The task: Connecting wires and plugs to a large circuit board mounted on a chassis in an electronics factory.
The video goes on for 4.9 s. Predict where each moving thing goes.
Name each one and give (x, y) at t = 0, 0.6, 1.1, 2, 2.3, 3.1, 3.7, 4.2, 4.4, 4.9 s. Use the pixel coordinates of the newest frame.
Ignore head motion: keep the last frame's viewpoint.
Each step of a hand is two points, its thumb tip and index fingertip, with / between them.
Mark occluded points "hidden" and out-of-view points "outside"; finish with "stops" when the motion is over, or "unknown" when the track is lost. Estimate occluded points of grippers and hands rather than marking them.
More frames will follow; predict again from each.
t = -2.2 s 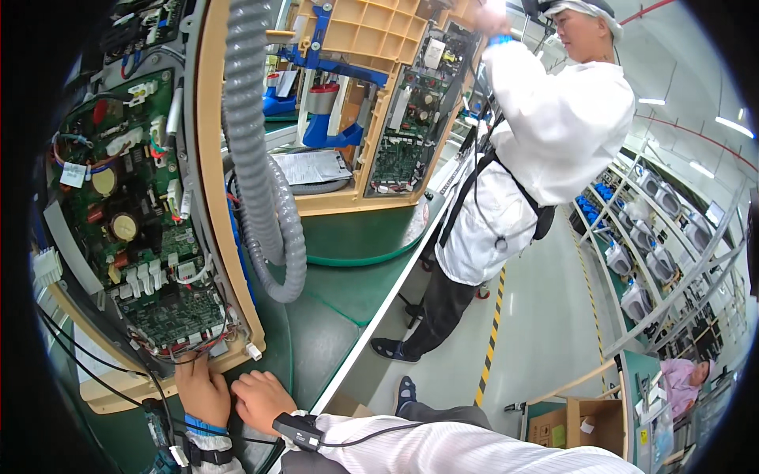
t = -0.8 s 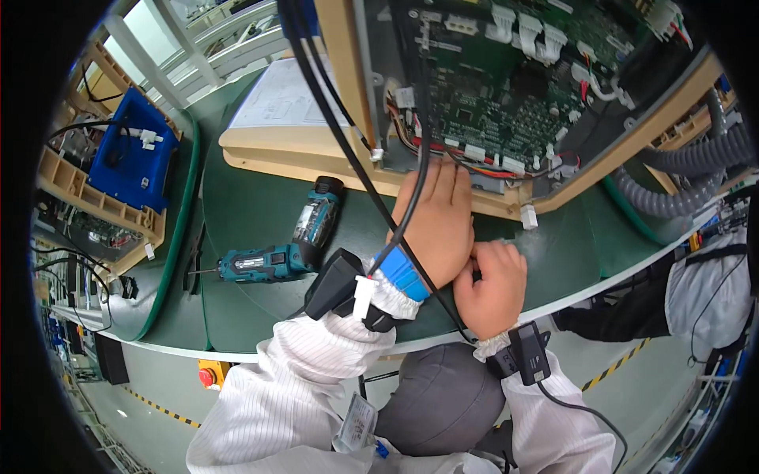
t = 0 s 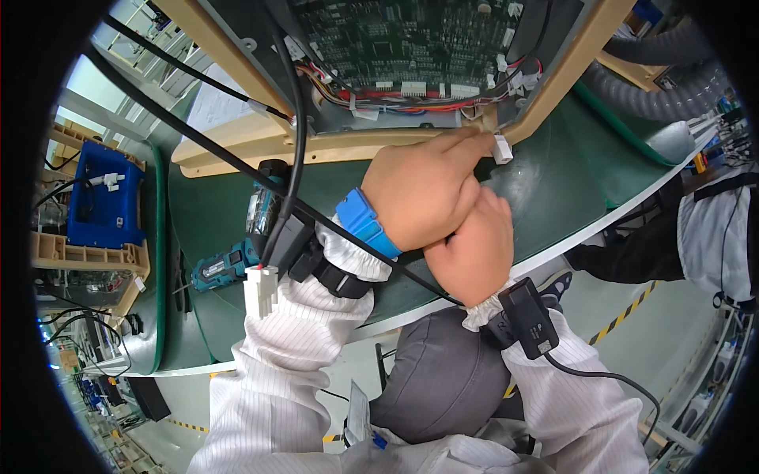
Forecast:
black cable with large white plug: (261, 290) (261, 290) (261, 290) (261, 290) (261, 290) (261, 290) (351, 217) (344, 258) (305, 304) (341, 468)
left hand: (461, 175)/(482, 144) (493, 175)/(501, 129) (472, 174)/(472, 162) (405, 408)/(380, 361) (380, 407)/(358, 370) unknown
right hand: (430, 221)/(441, 207) (429, 212)/(441, 182) (426, 214)/(431, 192) (543, 352)/(544, 347) (531, 349)/(531, 345) (515, 352)/(519, 345) (511, 348)/(513, 346) stops

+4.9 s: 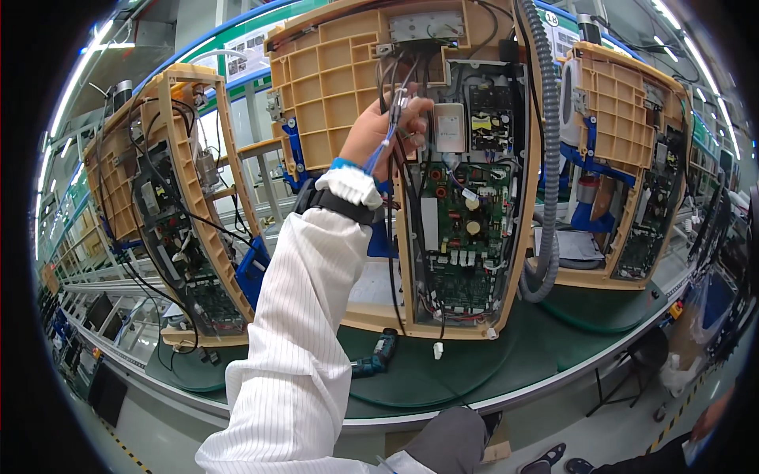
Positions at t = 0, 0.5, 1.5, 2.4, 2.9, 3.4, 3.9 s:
bunch of black cables: (406, 213) (406, 213) (398, 157) (422, 192) (416, 204) (405, 205) (443, 163)
black cable with blue wires and wide white connector: (362, 172) (244, 57) (258, 88) stops
black cable with large white plug: (438, 350) (438, 350) (421, 340) (436, 345) hidden hidden hidden
left hand: (413, 97)/(416, 90) (357, 17)/(364, 21) (401, 87)/(377, 84) (432, 124)/(429, 127) (419, 121)/(422, 140) (425, 140)/(418, 119) (423, 127)/(435, 124)
right hand: outside outside outside outside (716, 275)/(717, 271) outside (539, 267)/(530, 261)

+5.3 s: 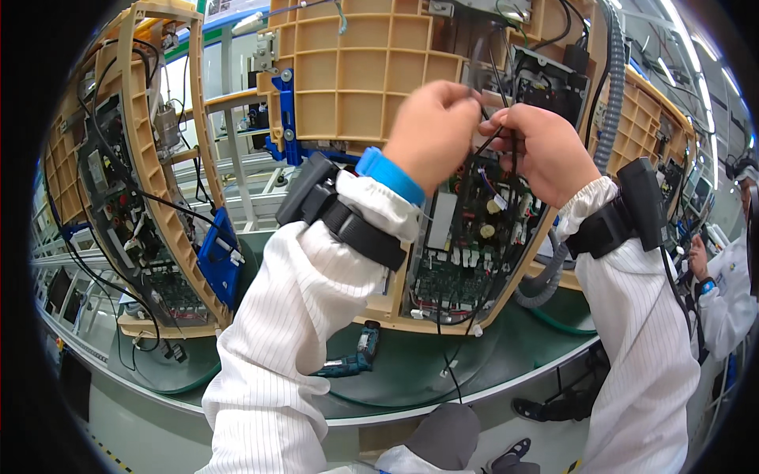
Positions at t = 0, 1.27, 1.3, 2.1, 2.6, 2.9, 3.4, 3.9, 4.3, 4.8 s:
bunch of black cables: (496, 136) (372, 268) (378, 262) (472, 235) (448, 265) (429, 330) (407, 338) (390, 324) (370, 283) (378, 291)
black cable with small white plug and label: hidden hidden hidden hidden hidden hidden hidden (436, 360) (416, 350) (421, 359)
left hand: (482, 103)/(484, 102) (381, 293)/(389, 289) (389, 281)/(397, 276) (496, 228)/(483, 220) (467, 263)/(468, 279) (455, 337)/(460, 329) (437, 347)/(437, 353) (420, 345)/(418, 345) (396, 336)/(393, 339) (402, 341)/(400, 345)
right hand: (506, 111)/(499, 121) (549, 228)/(535, 212) (549, 231)/(535, 213) (505, 279)/(490, 269) (519, 313)/(513, 309) (478, 357)/(468, 357) (490, 371)/(485, 367) (450, 372)/(457, 346) (438, 422)/(438, 404) (455, 433)/(454, 419)

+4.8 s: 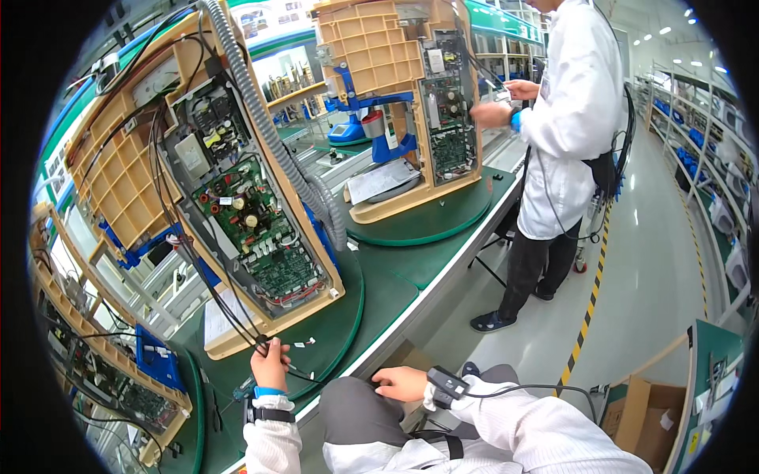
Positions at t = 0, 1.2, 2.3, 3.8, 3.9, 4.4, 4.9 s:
bunch of black cables: (231, 314) (248, 311) (231, 322) (237, 330) (235, 330) (225, 315) (223, 313)
black cable with small white plug and label: (301, 345) (326, 339) (291, 323) (267, 297) (268, 294) (260, 287) (264, 289)
black cable with small white plug and label: hidden (327, 358) (288, 349) (276, 328) (277, 331) (272, 340) (268, 349)
black cable with large white plug: hidden hidden hidden (278, 358) (278, 362) (298, 381) (286, 377)
left hand: (275, 339)/(278, 343) (294, 331)/(301, 336) (261, 328)/(269, 329) (257, 326)/(258, 319) (257, 329)/(258, 323) (249, 333)/(256, 327) (239, 337)/(248, 330)
right hand: (378, 391)/(374, 379) (343, 340)/(342, 342) (302, 310)/(304, 315) (268, 288)/(273, 291) (268, 288)/(274, 292) (265, 299)/(266, 292) (264, 296)/(266, 290)

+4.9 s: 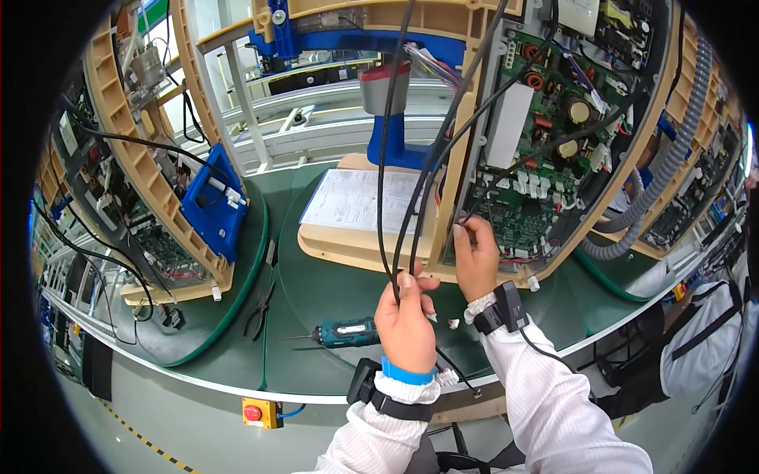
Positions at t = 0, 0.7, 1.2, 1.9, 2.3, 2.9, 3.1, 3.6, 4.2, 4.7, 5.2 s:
bunch of black cables: (397, 219) (395, 233) (419, 245) (419, 214) (422, 206) (442, 247) (455, 265) (417, 266) (392, 251) (408, 275) (413, 278)
black cable with small white plug and label: (463, 218) (465, 196) hidden hidden hidden hidden hidden hidden hidden hidden hidden
black cable with small white plug and label: (441, 320) (444, 319) (473, 310) (519, 329) (500, 353) (495, 365) (505, 370) (512, 340) (454, 257) (456, 233) (453, 233)
black cable with large white plug: (447, 378) (447, 382) (456, 382) (465, 378) (466, 383) (485, 394) (499, 401) (490, 411) (491, 373) (489, 348) (494, 349)
left hand: (406, 275)/(419, 267) (406, 283)/(419, 275) (430, 278)/(439, 265) (422, 277)/(433, 276) (418, 279)/(431, 278) (448, 321)/(447, 320) (475, 303)/(478, 294) (453, 302)/(457, 312) (432, 285)/(434, 279) (451, 278)/(440, 261) (453, 281)/(441, 260)
right hand: (458, 229)/(462, 221) (466, 193)/(457, 212) (500, 318)/(484, 308) (527, 341)/(530, 334) (512, 359)/(511, 357) (513, 379)/(510, 370) (522, 391)/(513, 378) (535, 349)/(532, 331) (467, 254)/(465, 252) (465, 226)/(465, 227) (462, 223)/(463, 223)

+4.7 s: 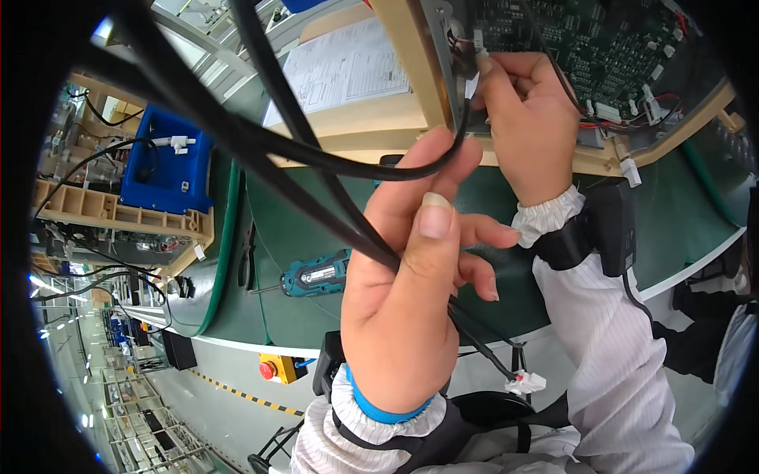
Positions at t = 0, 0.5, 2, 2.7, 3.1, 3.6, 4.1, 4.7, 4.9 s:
bunch of black cables: (326, 201) (335, 208) (357, 119) (488, 102) (535, 131) (479, 188) (480, 180) (339, 116) (400, 69)
black cable with small white plug and label: (473, 78) (465, 78) (504, 24) hidden hidden hidden hidden hidden hidden
black cable with large white plug: (525, 383) (536, 385) (478, 443) (571, 364) (595, 377) (487, 431) (558, 443) (615, 55) outside
left hand: (428, 196)/(426, 142) (434, 203)/(425, 140) (390, 233)/(349, 150) (552, 253)/(542, 183) (545, 279)/(563, 190) (535, 253)/(549, 210) (514, 238)/(525, 199) (424, 245)/(374, 170) (475, 243)/(458, 151)
right hand: (486, 63)/(488, 66) (477, 57)/(483, 59) (521, 22)/(502, 36) (587, 343)/(568, 325) (529, 395)/(517, 358) (574, 400)/(560, 395) (532, 429)/(510, 427) (629, 69)/(595, 59) outside

